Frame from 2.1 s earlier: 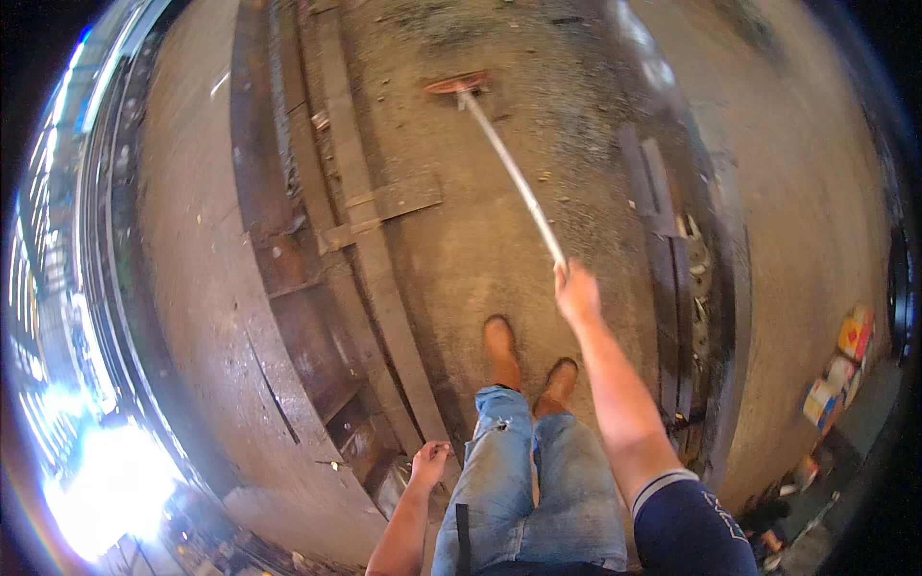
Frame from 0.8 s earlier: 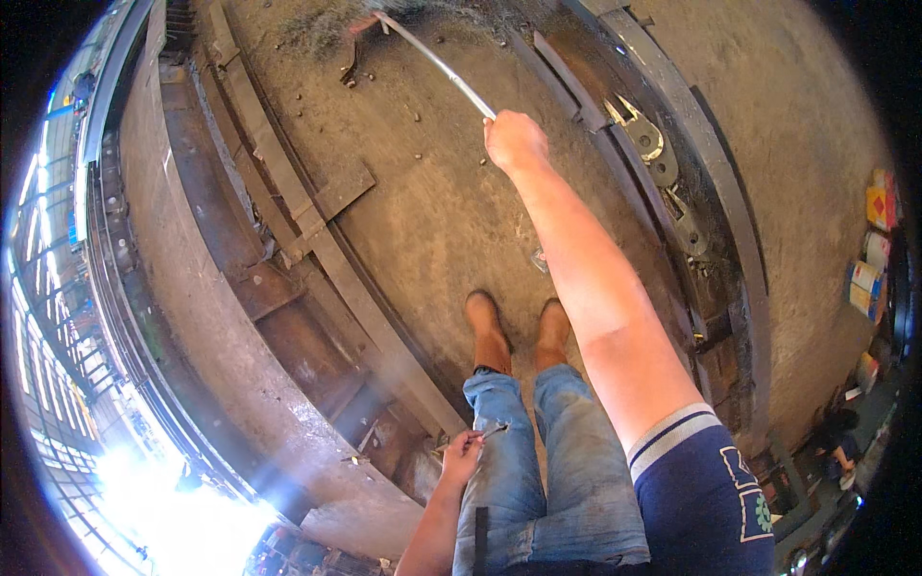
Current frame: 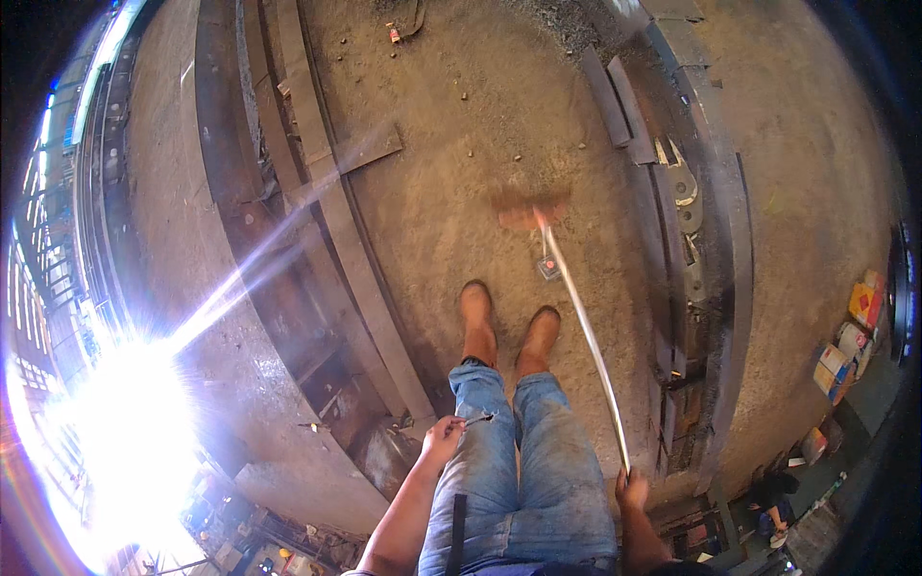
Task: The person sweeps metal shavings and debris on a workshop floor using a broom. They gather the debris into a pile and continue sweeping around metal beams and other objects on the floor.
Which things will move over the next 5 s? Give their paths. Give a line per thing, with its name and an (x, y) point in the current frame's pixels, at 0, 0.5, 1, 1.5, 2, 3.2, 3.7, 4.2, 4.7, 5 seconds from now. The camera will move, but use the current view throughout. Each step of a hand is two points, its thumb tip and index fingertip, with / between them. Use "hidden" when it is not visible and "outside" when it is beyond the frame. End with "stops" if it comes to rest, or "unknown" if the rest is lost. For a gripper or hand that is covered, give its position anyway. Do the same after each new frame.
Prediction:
broom with orange head and metal handle: (583, 320) (514, 167) (502, 158) (615, 270) (476, 121) (428, 165) (377, 145) (350, 79) (351, 43) (338, 59)
left hand: (462, 424)/(463, 421) (457, 418)/(459, 415) (464, 421)/(464, 418) (469, 426)/(466, 423) (472, 409)/(471, 401) (357, 382)/(361, 382) (357, 373)/(362, 373) (334, 345)/(339, 348) (341, 154)/(347, 159) (342, 204)/(352, 207)
right hand: (620, 464)/(627, 468) (554, 263)/(563, 275) (579, 288)/(589, 295) (652, 386)/(657, 394) (559, 256)/(567, 265) (466, 278)/(486, 291) (436, 251)/(466, 265) (367, 99)/(377, 81) (358, 40)/(365, 41) (341, 40)/(352, 50)

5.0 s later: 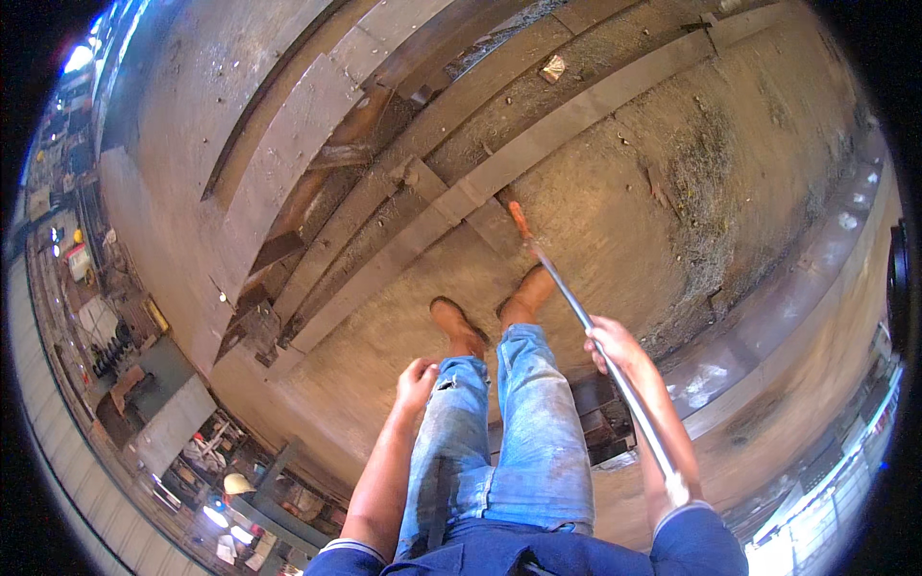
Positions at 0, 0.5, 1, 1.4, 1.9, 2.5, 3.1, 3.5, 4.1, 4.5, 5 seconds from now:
broom with orange head and metal handle: (576, 307) (600, 274) (602, 283) (653, 272) (704, 231) (672, 294) (544, 355) (590, 297) (721, 243) (675, 264) (526, 390)
pile of gray metal shavings: (702, 170) (702, 170) (702, 170) (702, 170) (702, 170) (702, 170) (702, 170) (702, 170) (718, 238) stops
left hand: (435, 367)/(435, 365) (451, 376)/(450, 375) (439, 362)/(439, 362) (451, 360)/(450, 360) (443, 344)/(440, 342) (486, 333)/(483, 330) (395, 315)/(391, 307) (396, 324)/(392, 318) (362, 335)/(358, 332) (390, 328)/(388, 324) (397, 322)/(394, 318)
right hand: (592, 330)/(584, 321) (631, 303)/(625, 286) (623, 307)/(617, 292) (659, 300)/(657, 285) (714, 247)/(711, 248) (669, 340)/(663, 326) (480, 463)/(488, 454) (518, 379)/(511, 385) (687, 263)/(671, 270) (602, 340)/(598, 347) (453, 477)/(450, 482)

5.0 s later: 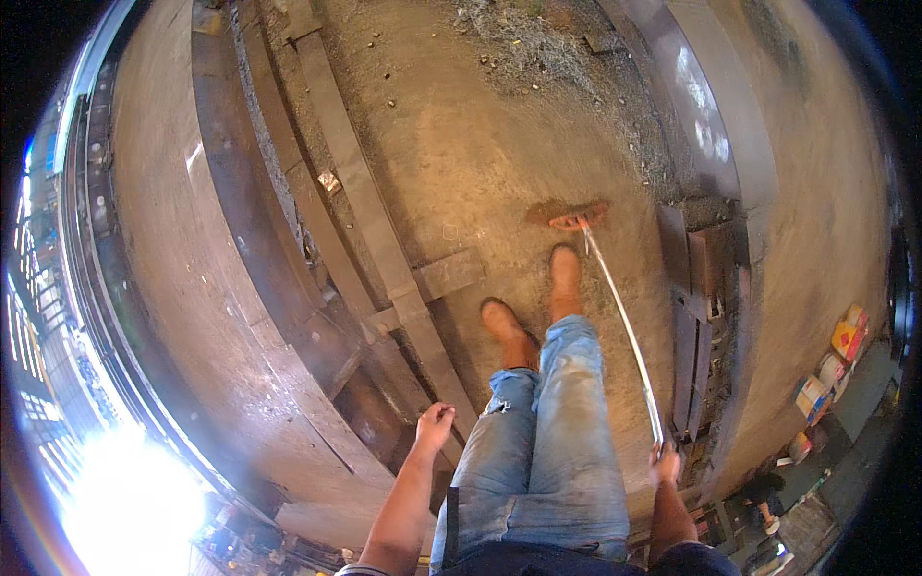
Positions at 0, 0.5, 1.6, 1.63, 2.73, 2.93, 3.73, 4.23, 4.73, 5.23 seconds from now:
broom with orange head and metal handle: (624, 314) (550, 52) (658, 260) (652, 248) (628, 170) (696, 195) (761, 136) (785, 90) (828, 175) (836, 170)
pile of gray metal shavings: (530, 40) (549, 27) outside stops
left hand: (452, 409)/(452, 408) (506, 392)/(506, 391) (560, 350)/(558, 351) (564, 348)/(563, 349) (644, 278)/(637, 248) (708, 249)/(689, 251) unknown
right hand: (656, 444)/(661, 449) (593, 113)/(602, 126) (711, 385)/(717, 390) (707, 367)/(714, 371) (660, 293)/(644, 319) (703, 314)/(676, 340) (687, 170)/(695, 182) (727, 137)/(730, 151) (754, 167)/(756, 174) (767, 168)/(765, 175)

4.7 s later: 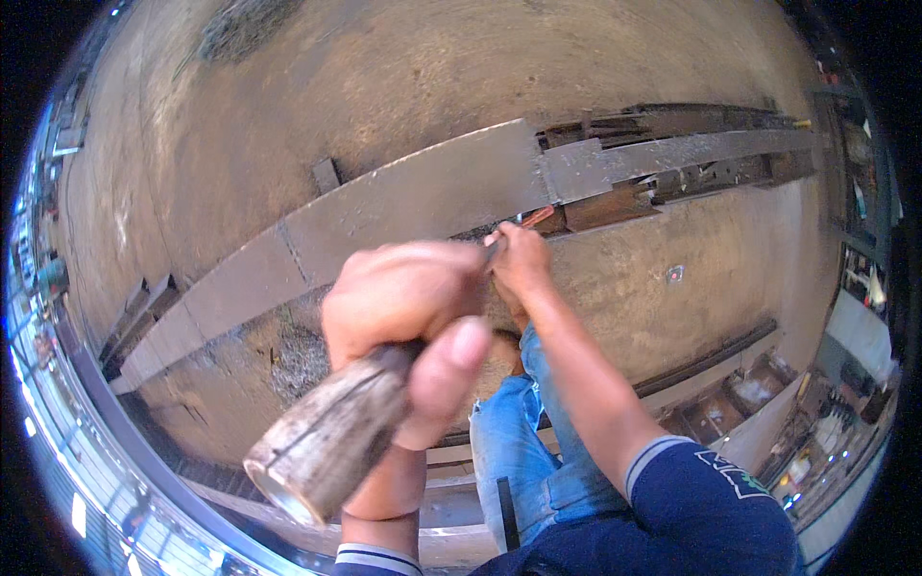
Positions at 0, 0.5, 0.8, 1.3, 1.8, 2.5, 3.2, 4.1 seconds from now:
broom with orange head and metal handle: (493, 251) (485, 271) (447, 330) (395, 394) (405, 351) (396, 396) (376, 426) (393, 447)
left hand: (454, 349)/(411, 359) (369, 441)/(365, 429) outside (306, 554)/(332, 548) (329, 409)/(352, 409) (309, 476)/(329, 474) (332, 537)/(349, 535) (371, 544)/(383, 537)
right hand: (492, 250)/(499, 242) (492, 248)/(501, 248) (448, 309)/(450, 303) (429, 346)/(435, 335) (457, 302)/(458, 296) (453, 326)/(456, 318) (411, 377)/(414, 371) (417, 377)/(418, 373)

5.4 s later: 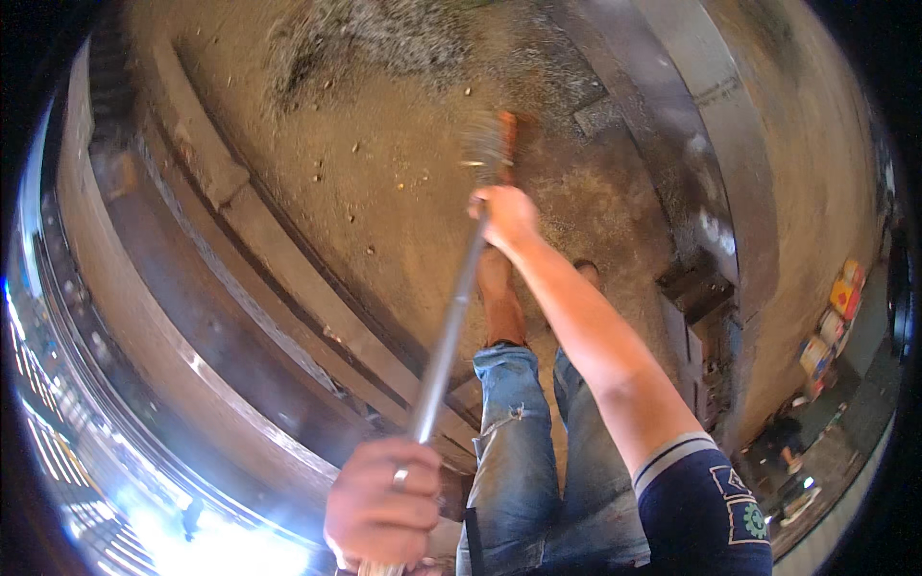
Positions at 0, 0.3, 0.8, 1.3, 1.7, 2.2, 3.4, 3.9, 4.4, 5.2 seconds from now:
broom with orange head and metal handle: (464, 284) (362, 242) (611, 340) (457, 366) (572, 415) (678, 376) (699, 299) (656, 25) outside (645, 60)
pile of gray metal shavings: (363, 36) (461, 14) (368, 42) stops
right hand: (474, 209)/(475, 205) (382, 194)/(384, 185) (604, 312)/(612, 302) (451, 277)/(454, 283) (566, 371)/(568, 364) (665, 340)/(675, 331) (658, 255)/(664, 247) (588, 77)/(592, 74) (515, 43)/(517, 41) (575, 132)/(581, 129)

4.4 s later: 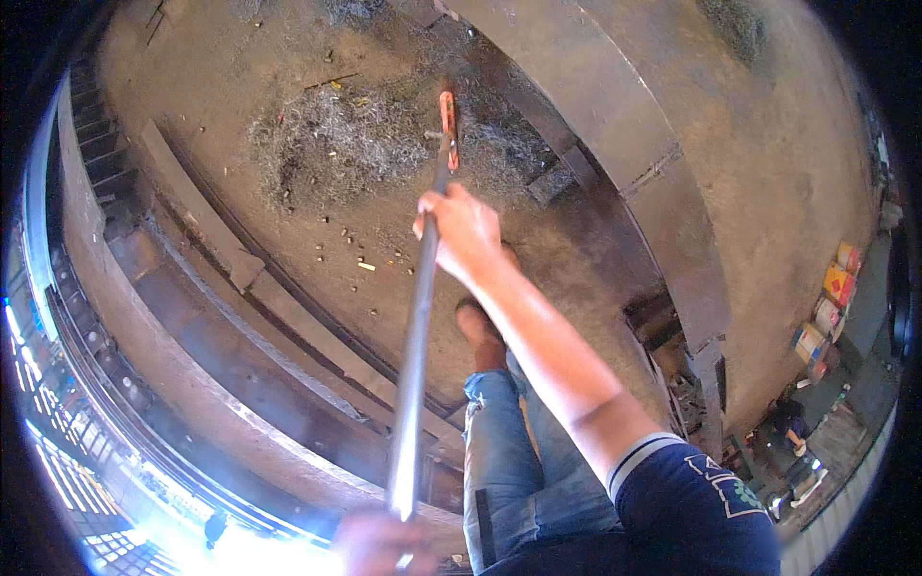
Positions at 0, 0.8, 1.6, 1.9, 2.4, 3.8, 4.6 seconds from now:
broom with orange head and metal handle: (422, 291) (480, 320) (473, 342) (492, 324) (294, 377) (514, 456) (514, 427)
left hand: outside outside/(368, 565) (342, 483)/(345, 473) (426, 389)/(418, 406) outside outside (527, 546)/(500, 544)
right hand: (435, 220)/(439, 212) (491, 274)/(498, 266) (520, 321)/(524, 309) (533, 293)/(533, 283) (335, 317)/(339, 313) (484, 380)/(489, 368) (509, 355)/(512, 353)

